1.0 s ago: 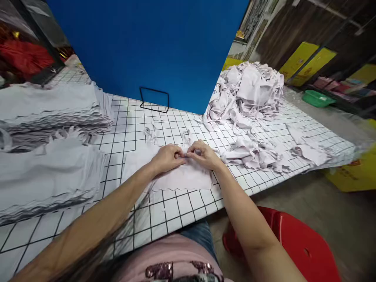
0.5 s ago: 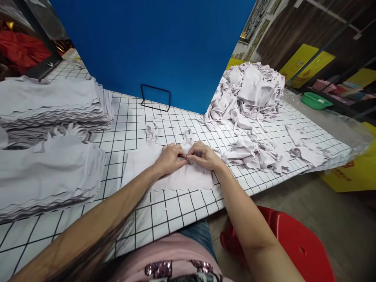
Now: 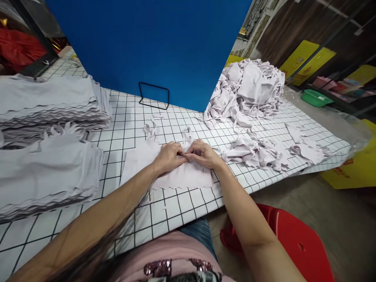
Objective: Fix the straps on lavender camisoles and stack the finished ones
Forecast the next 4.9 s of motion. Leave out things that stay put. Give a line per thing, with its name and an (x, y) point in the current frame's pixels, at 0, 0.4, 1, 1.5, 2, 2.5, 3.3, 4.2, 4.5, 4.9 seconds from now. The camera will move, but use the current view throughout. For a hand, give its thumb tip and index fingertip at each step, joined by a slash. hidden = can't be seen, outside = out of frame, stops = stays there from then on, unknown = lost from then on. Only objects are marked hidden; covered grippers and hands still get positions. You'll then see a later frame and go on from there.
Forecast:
lavender camisole with scalloped hem: (170, 172) (171, 172) (171, 172) (171, 171) (174, 168) (161, 166) (161, 168) (159, 165) (160, 166) (159, 171)
left hand: (189, 159)/(185, 160) (189, 159)/(185, 161) (189, 159)/(186, 161) (190, 158)/(186, 159) (177, 144)/(175, 146) (153, 141)/(147, 143) (148, 142)/(149, 142) (146, 141)/(149, 140) (145, 141)/(148, 139) (142, 139)/(145, 134)
right hand: (187, 156)/(188, 157) (187, 156)/(188, 157) (190, 154)/(191, 158) (189, 144)/(196, 147) (204, 130)/(200, 126) (148, 130)/(151, 133) (156, 159)/(148, 152) (141, 187)/(157, 186) (158, 186)/(158, 190) (161, 156)/(159, 163)

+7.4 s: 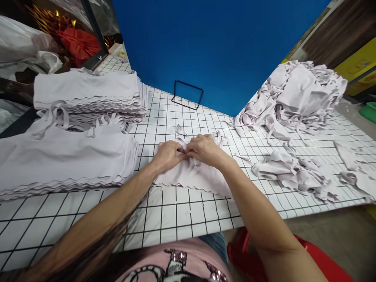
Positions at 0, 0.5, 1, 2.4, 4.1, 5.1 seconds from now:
lavender camisole with scalloped hem: (192, 172) (194, 175) (191, 172) hidden (20, 199) (20, 199)
lavender camisole with scalloped hem: (284, 170) (284, 170) (284, 170) hidden (278, 172) (201, 176)
left hand: (188, 155)/(186, 156) (186, 157)/(182, 156) (186, 153)/(182, 152) outside (159, 157)/(161, 148) (198, 197)/(190, 187)
right hand: (190, 152)/(190, 155) (186, 113)/(189, 119) (195, 129)/(194, 128) (119, 36)/(120, 37) (244, 163)/(242, 160) (283, 167)/(274, 178)

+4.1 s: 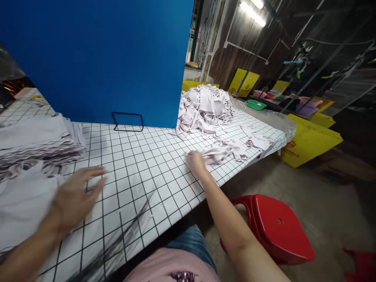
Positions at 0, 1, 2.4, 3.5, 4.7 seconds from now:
lavender camisole with scalloped hem: (214, 155) (154, 185) (150, 205) (132, 161) (160, 173)
crumpled lavender camisole: hidden (139, 168) (147, 164) stops
left hand: (103, 179)/(105, 172) (152, 197)/(146, 194) (152, 199)/(153, 192) (153, 113)/(146, 119) (162, 175)/(156, 171)
right hand: (186, 158)/(186, 156) (195, 149)/(197, 157) (154, 187)/(156, 177) (137, 138)/(139, 119) (156, 129)/(165, 136)

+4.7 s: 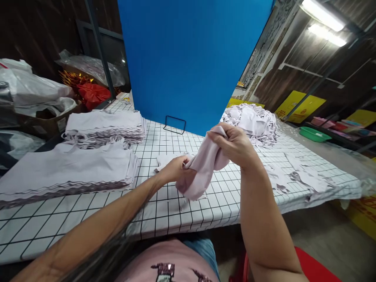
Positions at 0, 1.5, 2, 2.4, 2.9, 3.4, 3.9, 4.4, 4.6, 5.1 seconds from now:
lavender camisole with scalloped hem: (203, 166) (209, 186) (204, 180) (198, 180) (184, 186) (185, 185) (200, 151) (205, 128) (216, 90) (189, 176)
left hand: (197, 172)/(191, 167) (196, 190)/(195, 189) (171, 168)/(166, 169) (168, 161)/(164, 166) (164, 161)/(161, 166) (159, 159)/(150, 166) (168, 130)/(166, 128) unknown
right hand: (210, 132)/(213, 140) (229, 165)/(229, 168) (240, 170)/(241, 174) (240, 181)/(240, 183) (227, 191)/(229, 191) (226, 188)/(232, 184) (243, 154)/(243, 157) (251, 116)/(252, 126) (269, 95)/(266, 103) (223, 202)/(219, 200)

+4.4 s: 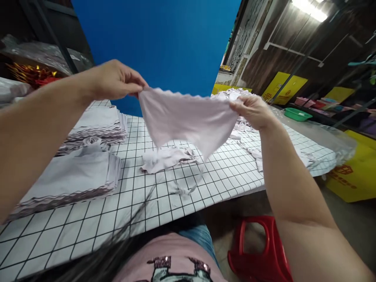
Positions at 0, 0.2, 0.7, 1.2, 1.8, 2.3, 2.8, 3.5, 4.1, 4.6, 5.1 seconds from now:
lavender camisole with scalloped hem: (187, 119) (192, 72) (178, 171) (177, 174) (175, 174) (176, 174) stops
right hand: (234, 100)/(237, 112) (251, 74)/(249, 84) (214, 192)/(210, 191) (201, 157)/(204, 160) (198, 139)/(198, 140) (211, 154)/(213, 150) (209, 161)/(208, 156) (203, 153)/(201, 142) (199, 154)/(197, 151) (200, 160)/(199, 161) (197, 159)/(197, 158)

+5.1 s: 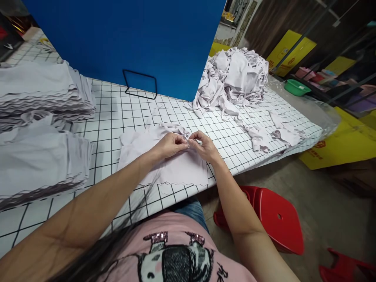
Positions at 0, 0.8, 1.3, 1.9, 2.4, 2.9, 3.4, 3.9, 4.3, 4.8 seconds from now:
lavender camisole with scalloped hem: (167, 161) (165, 163) (165, 164) (164, 165) (164, 165) (162, 163) stops
left hand: (189, 146)/(186, 150) (183, 156)/(182, 156) (183, 156)/(181, 159) (182, 156)/(180, 159) (182, 156)/(181, 159) (184, 156)/(184, 156) (183, 156)/(184, 158) (182, 156)/(183, 158) (184, 154)/(183, 158) (189, 154)/(187, 154)
right hand: (190, 141)/(190, 139) (187, 150)/(187, 151) (185, 152)/(186, 154) (186, 152)/(186, 154) (187, 153)/(187, 155) (189, 154)/(189, 155) (186, 154)/(185, 156) (189, 155)/(187, 156) (193, 152)/(187, 156) (188, 147)/(189, 150)

